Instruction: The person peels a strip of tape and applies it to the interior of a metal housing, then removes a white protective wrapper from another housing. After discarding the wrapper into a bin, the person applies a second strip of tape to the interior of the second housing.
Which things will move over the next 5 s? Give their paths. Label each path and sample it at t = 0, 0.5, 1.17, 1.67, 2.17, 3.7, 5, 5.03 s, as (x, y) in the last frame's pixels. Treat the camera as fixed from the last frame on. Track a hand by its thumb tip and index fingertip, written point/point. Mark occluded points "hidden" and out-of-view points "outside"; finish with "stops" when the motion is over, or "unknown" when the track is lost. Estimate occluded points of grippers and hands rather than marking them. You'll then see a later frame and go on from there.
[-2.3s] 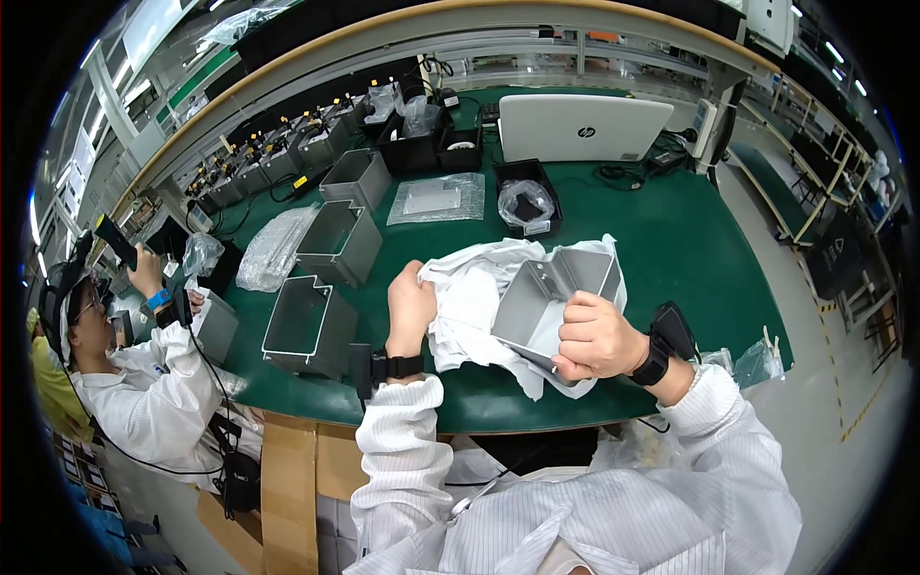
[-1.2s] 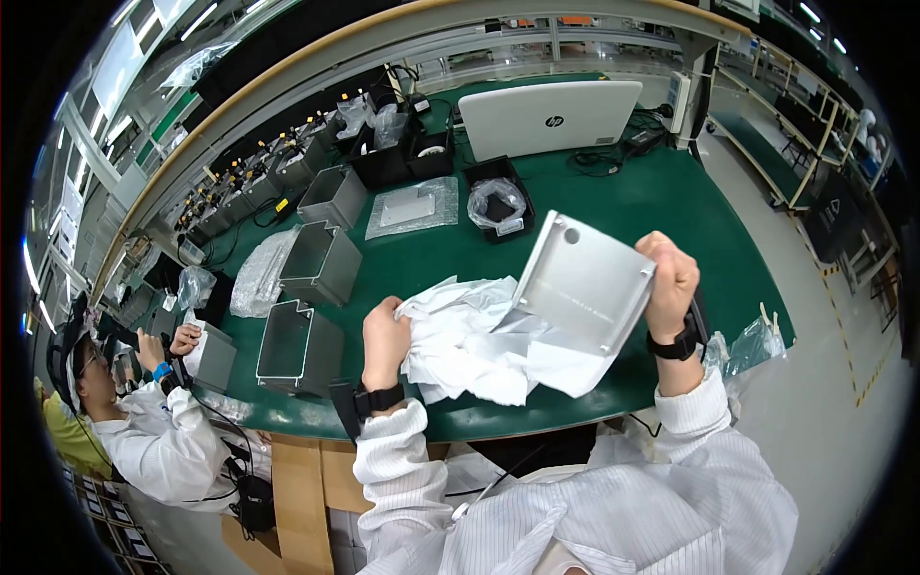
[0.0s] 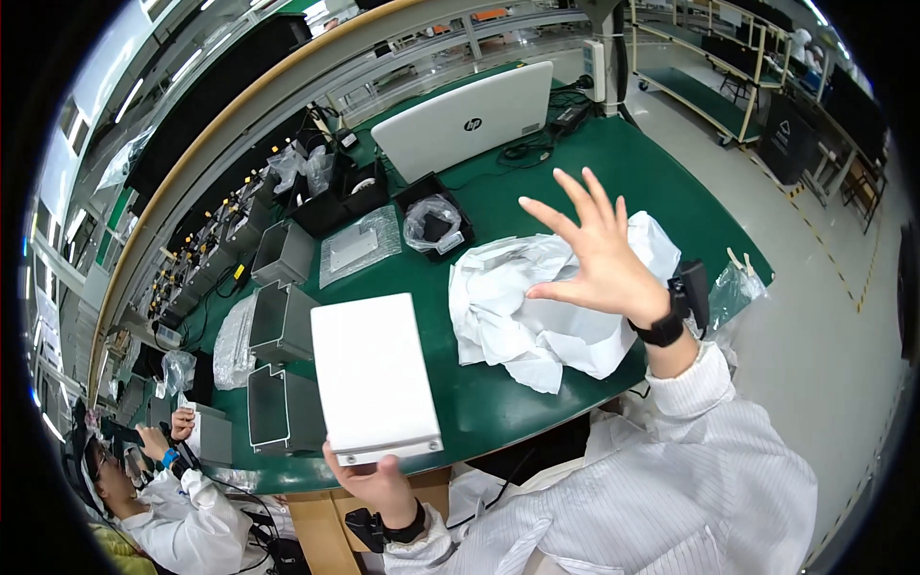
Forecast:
silver metal housing: (374, 378) (370, 360) (385, 349) stops
white protective wrapper: (539, 313) (516, 416) (696, 352) hidden hidden (675, 365) hidden hidden
left hand: (392, 456)/(348, 427) (333, 394)/(337, 389) (640, 400)/(678, 380) (646, 412)/(647, 410) (662, 425)/(669, 418) (646, 413)/(651, 410) (504, 435)/(512, 404) (467, 437)/(469, 407)
right hand: (531, 304)/(519, 219) (570, 395)/(562, 380) (706, 359)/(716, 346) (623, 398)/(618, 370) (608, 403)/(601, 383) (643, 394)/(640, 359) (614, 496)/(583, 507) (559, 477)/(522, 493)

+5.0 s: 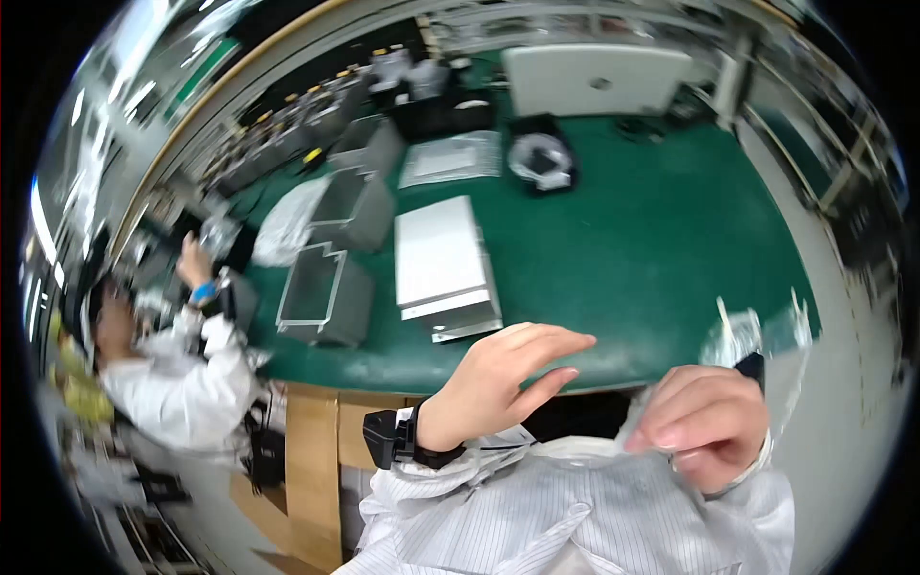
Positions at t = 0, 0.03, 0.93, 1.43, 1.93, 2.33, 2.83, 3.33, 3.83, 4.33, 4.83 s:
silver metal housing: (446, 266) (446, 266) (434, 273) (472, 257) (483, 249) (474, 244) (451, 219) stops
black tape strip: hidden hidden hidden hidden hidden (530, 143) (425, 232) (435, 237) (435, 235) stops
left hand: (559, 384)/(578, 353) (522, 377)/(536, 344) (425, 316)/(431, 302) (479, 280)/(488, 265) (492, 271)/(503, 258) (468, 278)/(455, 269) (461, 273)/(456, 260) (455, 272)/(455, 268) (453, 278)/(455, 272) (452, 282)/(457, 276) (452, 285)/(450, 281)
right hand: (689, 458)/(674, 459) (639, 430)/(613, 436) (535, 178)/(537, 175) (541, 178)/(533, 170) (539, 163)/(540, 160) (549, 128)/(548, 128) (473, 259)/(459, 244) (483, 272)/(460, 256) (485, 279)/(465, 263) (488, 290)/(464, 267) (481, 296)/(456, 272)

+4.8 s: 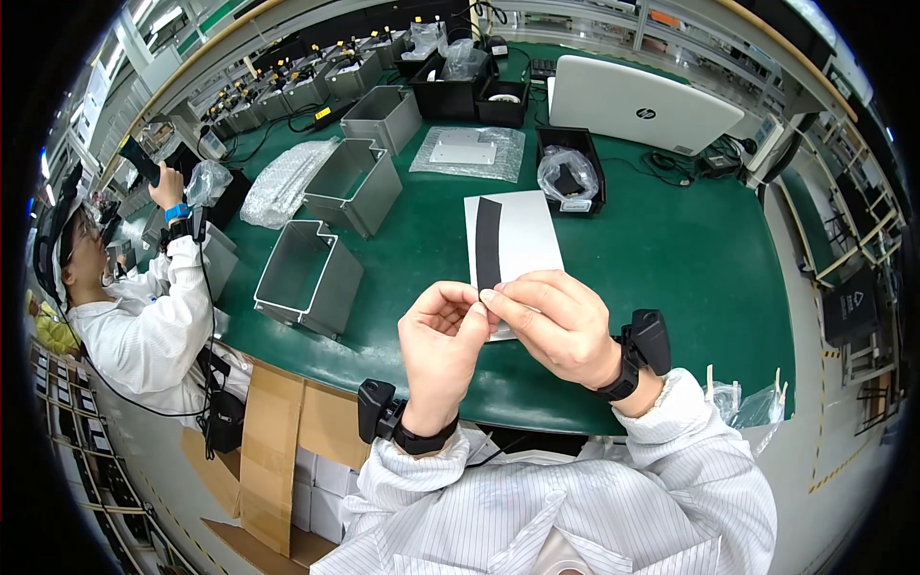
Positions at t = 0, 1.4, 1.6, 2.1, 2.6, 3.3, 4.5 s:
black tape strip: (487, 244) (491, 253) (489, 255) (488, 256) (485, 262) (484, 261) (508, 327)
left hand: (482, 300)/(481, 296) (483, 309)/(482, 305) (480, 309)/(481, 307) (479, 313)/(480, 307) (479, 313)/(482, 307) (479, 312)/(481, 309) (510, 346)/(507, 341)
right hand: (511, 323)/(495, 293) (514, 334)/(494, 300) (513, 335)/(493, 302) (510, 330)/(492, 304) (508, 324)/(493, 303) (510, 322)/(494, 304) (528, 341)/(530, 331)

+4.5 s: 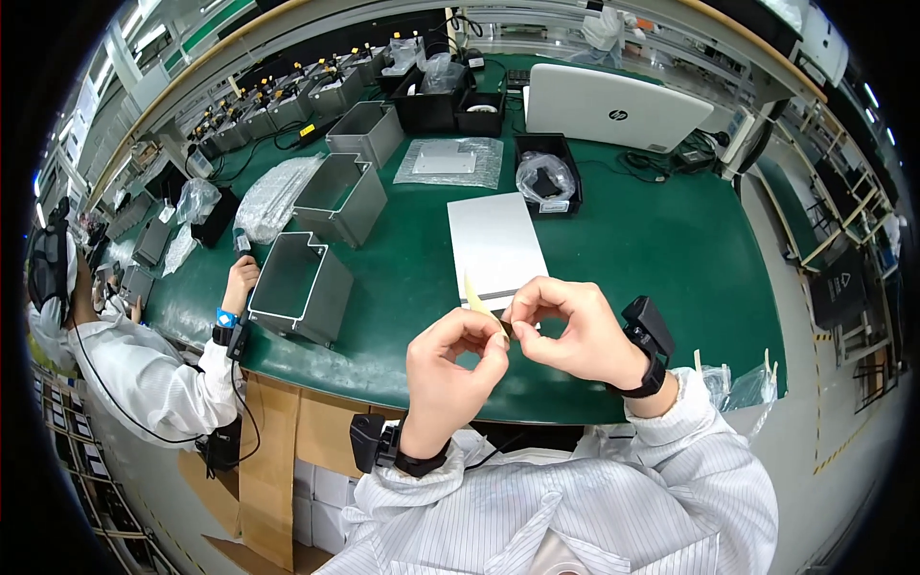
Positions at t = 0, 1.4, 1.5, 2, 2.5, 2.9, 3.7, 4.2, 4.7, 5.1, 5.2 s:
silver metal housing: (496, 247) (496, 247) (496, 247) (496, 247) (496, 247) (496, 247) (502, 259) (538, 290) (532, 294) stops
black tape strip: (496, 319) (671, 485) (690, 492) (762, 511) (711, 408) (601, 358) (621, 252) (496, 299) (478, 301) stops
yellow tape backing paper: (476, 300) (662, 487) (675, 480) hidden hidden hidden hidden hidden hidden hidden hidden
left hand: (499, 337)/(495, 332) (673, 475)/(654, 477) (681, 468)/(667, 472) (718, 428)/(725, 417) (712, 398)/(712, 389) (591, 357)/(581, 356) (495, 333)/(480, 311) (470, 354)/(473, 328) (458, 322)/(470, 306) (461, 316)/(467, 304) (461, 315)/(466, 302)
right hand: (516, 331)/(516, 322) (676, 494)/(684, 486) (693, 507)/(705, 502) (769, 505)/(779, 508) (738, 401)/(745, 401) (628, 368)/(671, 323) (641, 241)/(647, 244) (523, 250)/(524, 256) (519, 260)/(519, 259) (519, 259)/(516, 253) (519, 257)/(516, 250)

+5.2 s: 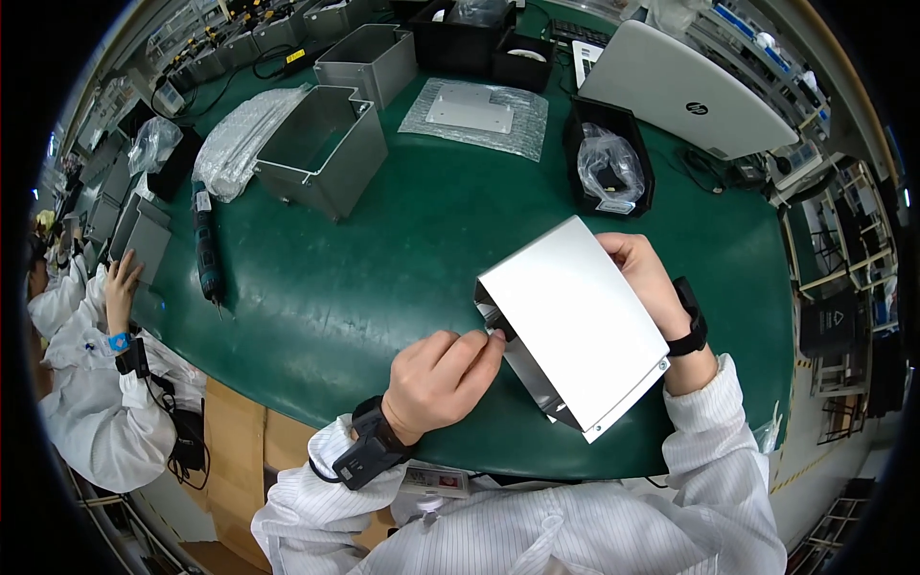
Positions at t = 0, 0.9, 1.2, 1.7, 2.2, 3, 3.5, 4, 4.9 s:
silver metal housing: (572, 323) (581, 334) (584, 340) (586, 338) (588, 339) (609, 344) (627, 343) (632, 343) (614, 333)
black tape strip: (502, 326) (501, 319) (504, 325) (507, 326) (506, 329) (519, 330) (533, 325) (540, 319) (544, 311)
left hand: (485, 350)/(497, 339) (474, 346)/(488, 322) (474, 343)/(486, 320) (478, 337)/(488, 318) (478, 338)/(489, 319) (478, 343)/(487, 322) (479, 350)/(493, 310) (478, 348)/(499, 307) (496, 339)/(514, 311)
right hand: (569, 275)/(564, 261) (573, 259)/(576, 268) (575, 270)/(581, 279) (578, 267)/(578, 269) (578, 276)/(584, 274) (598, 280)/(594, 267) (604, 275)/(603, 259) (608, 269)/(609, 250) (605, 271)/(605, 250)

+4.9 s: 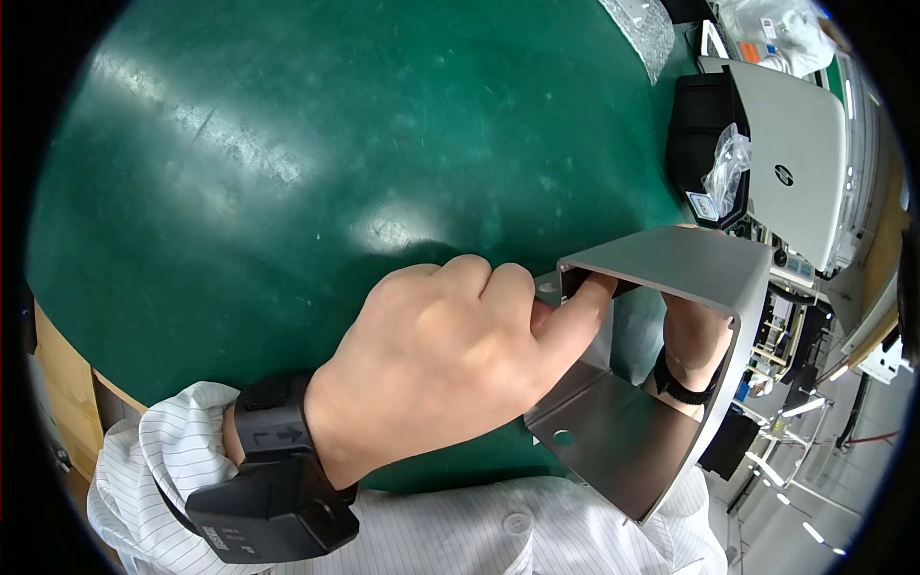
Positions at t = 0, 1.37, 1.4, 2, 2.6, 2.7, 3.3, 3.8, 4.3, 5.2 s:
black tape strip: (578, 282) (586, 282) (587, 281) (594, 286) (595, 287) (594, 287) (594, 288) (591, 289) (593, 288) (599, 297)
left hand: (517, 311)/(572, 282) (544, 309)/(583, 280) (545, 310)/(584, 281) (543, 311)/(579, 279) (542, 312)/(583, 280) (542, 312)/(583, 281) (539, 316)/(584, 281) (541, 315)/(580, 283) (542, 316)/(581, 284) (540, 323)/(578, 298)
right hand: (655, 266)/(668, 242) (673, 274)/(690, 257) (674, 273)/(691, 256) (673, 268)/(701, 244) (674, 269)/(706, 241) (673, 271)/(705, 242) (672, 270)/(706, 242) (671, 272)/(704, 243) (674, 269)/(707, 244) (718, 276)/(727, 248)

